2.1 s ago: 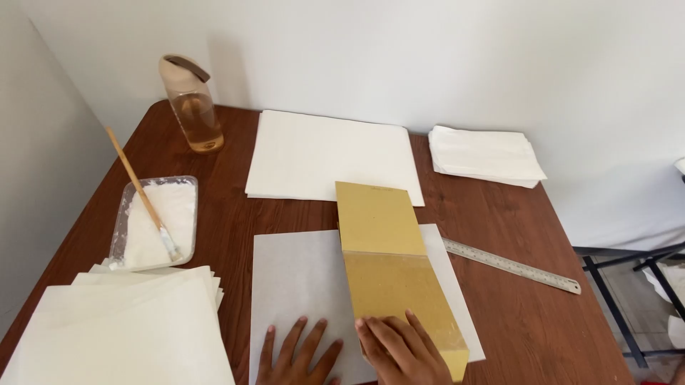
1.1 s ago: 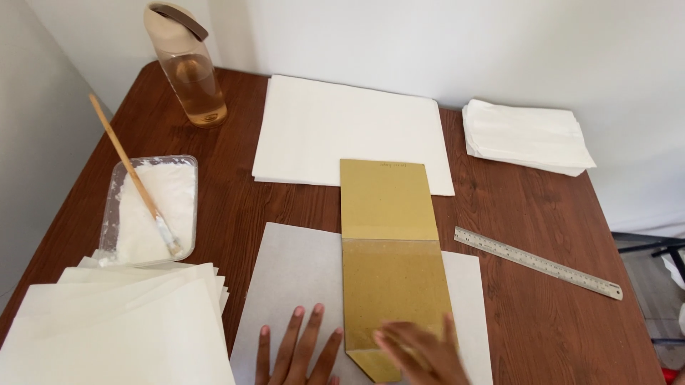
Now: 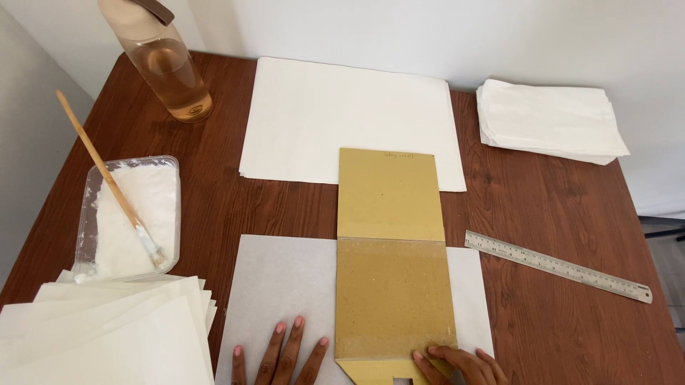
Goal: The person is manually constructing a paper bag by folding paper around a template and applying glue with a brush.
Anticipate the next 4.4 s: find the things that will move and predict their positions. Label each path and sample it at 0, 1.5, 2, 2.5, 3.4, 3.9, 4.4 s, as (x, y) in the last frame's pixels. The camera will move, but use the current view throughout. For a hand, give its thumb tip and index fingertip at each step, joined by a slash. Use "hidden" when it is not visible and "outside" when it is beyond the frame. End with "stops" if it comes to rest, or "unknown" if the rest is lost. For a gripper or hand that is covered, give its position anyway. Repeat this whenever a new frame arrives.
yellow-brown cardboard template: (392, 260) (390, 266) (389, 269) (389, 274) (387, 233) (379, 221) (378, 223)
white paper sheet: (319, 319) hidden hidden (317, 349) (410, 378) (412, 355) (411, 352)
right hand: (421, 355)/(423, 349) (418, 367)/(421, 361) outside/(420, 377) outside outside outside/(443, 366) outside/(439, 366)

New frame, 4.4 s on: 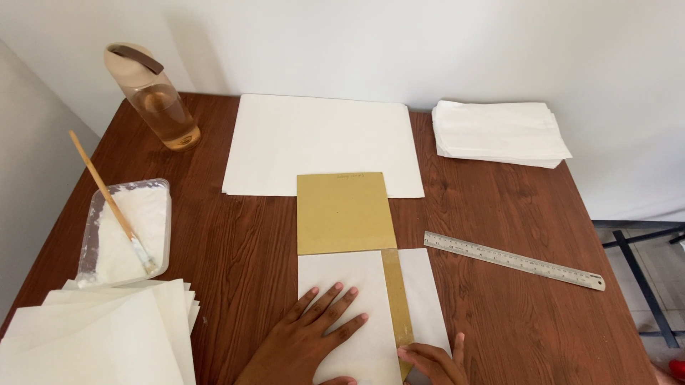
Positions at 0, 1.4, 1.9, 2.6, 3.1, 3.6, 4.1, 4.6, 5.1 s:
white paper sheet: (369, 334) (366, 341) (376, 337) (370, 339) (363, 357) (360, 356) (353, 357) (356, 355) (357, 351)
left hand: (359, 380)/(368, 315) (354, 349)/(363, 293) (355, 349)/(363, 294) (367, 351)/(367, 289) (365, 333)/(379, 280) (382, 321)/(375, 279) (377, 313)/(375, 262) stops
right hand: (403, 378)/(401, 351) outside outside outside/(429, 345) outside/(379, 378) (396, 330)/(393, 284) (380, 380)/(383, 316) outside (384, 315)/(385, 267)

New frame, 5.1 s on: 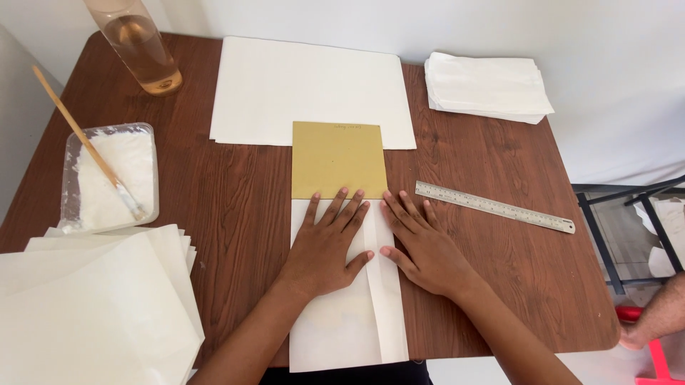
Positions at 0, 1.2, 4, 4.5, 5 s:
white paper sheet: (353, 289) (354, 287) hidden (361, 269) (364, 276)
wooden glue brush: (89, 145) (89, 145) (130, 72) (429, 173) (411, 190)
right hand: (380, 255)/(379, 212) (388, 347)/(416, 343) (71, 38)/(102, 56) (431, 134)/(430, 151) (406, 169)/(422, 182)

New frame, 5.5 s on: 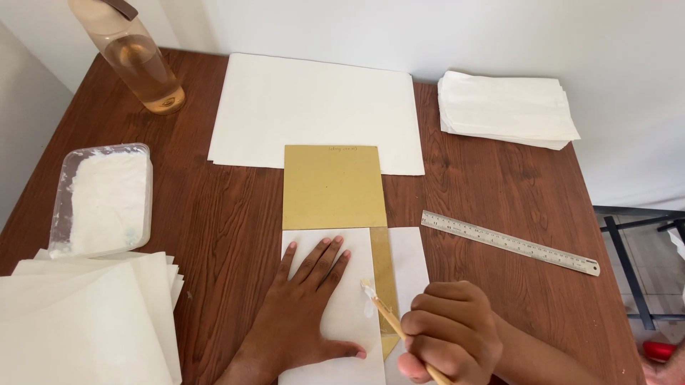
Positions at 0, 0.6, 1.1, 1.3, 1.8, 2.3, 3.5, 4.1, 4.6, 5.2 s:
wooden glue brush: (412, 342) (423, 250) (458, 270) (427, 305) (436, 260) (449, 222) (443, 219) (430, 331) (429, 237) outside
right hand: (409, 365)/(431, 348) (419, 222)/(432, 248) (449, 261)/(437, 264) (422, 307)/(427, 301) (436, 238)/(433, 259) (452, 208)/(447, 218) (448, 205)/(441, 216) (416, 325)/(433, 326) (433, 220)/(426, 239) outside

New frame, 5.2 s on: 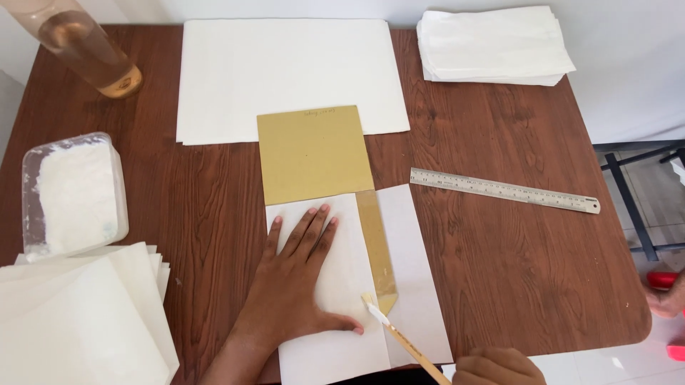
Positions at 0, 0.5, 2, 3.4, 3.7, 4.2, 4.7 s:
white paper sheet: (345, 280) (346, 286) (339, 289) (336, 250) (350, 260) (340, 285) (347, 287)
wooden glue brush: (420, 356) (532, 360) outside outside outside (420, 214) (504, 297)
left hand: (367, 335)/(335, 220) (353, 303)/(332, 223) (356, 327)/(328, 223) (341, 263)/(344, 223) (344, 272)/(346, 225) (359, 330)/(327, 222) (361, 327)/(329, 223)
right hand: (462, 373)/(459, 384) (544, 340)/(513, 342) outside outside outside (441, 179)/(440, 194) (516, 292)/(505, 287)

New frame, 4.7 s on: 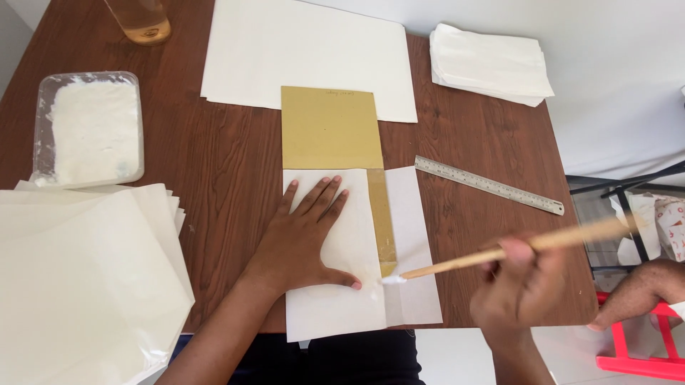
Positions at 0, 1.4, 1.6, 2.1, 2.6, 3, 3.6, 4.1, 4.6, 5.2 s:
white paper sheet: (355, 251) (356, 250) (354, 249) (355, 250) (350, 254) (352, 252) (405, 181) (354, 244) (351, 252) (347, 246)
wooden glue brush: (503, 253) (476, 356) (478, 340) (482, 338) (524, 356) (347, 80) (64, 67) (80, 88) stops
left hand: (362, 290)/(346, 190) (361, 288)/(346, 189) (360, 288)/(347, 189) (362, 288)/(348, 190) (360, 289)/(344, 192) (357, 296)/(343, 195) (343, 225)/(348, 194) (348, 259)/(343, 194) (362, 273)/(348, 194) (360, 269)/(352, 189)
right hand: (516, 246)/(503, 248) (531, 366)/(514, 358) (535, 351)/(510, 341) (555, 363)/(500, 363) (605, 364)/(609, 362) (310, 87)/(312, 81) outside/(13, 28) (363, 165)/(357, 155) (407, 307)/(418, 262) (403, 293)/(397, 266)

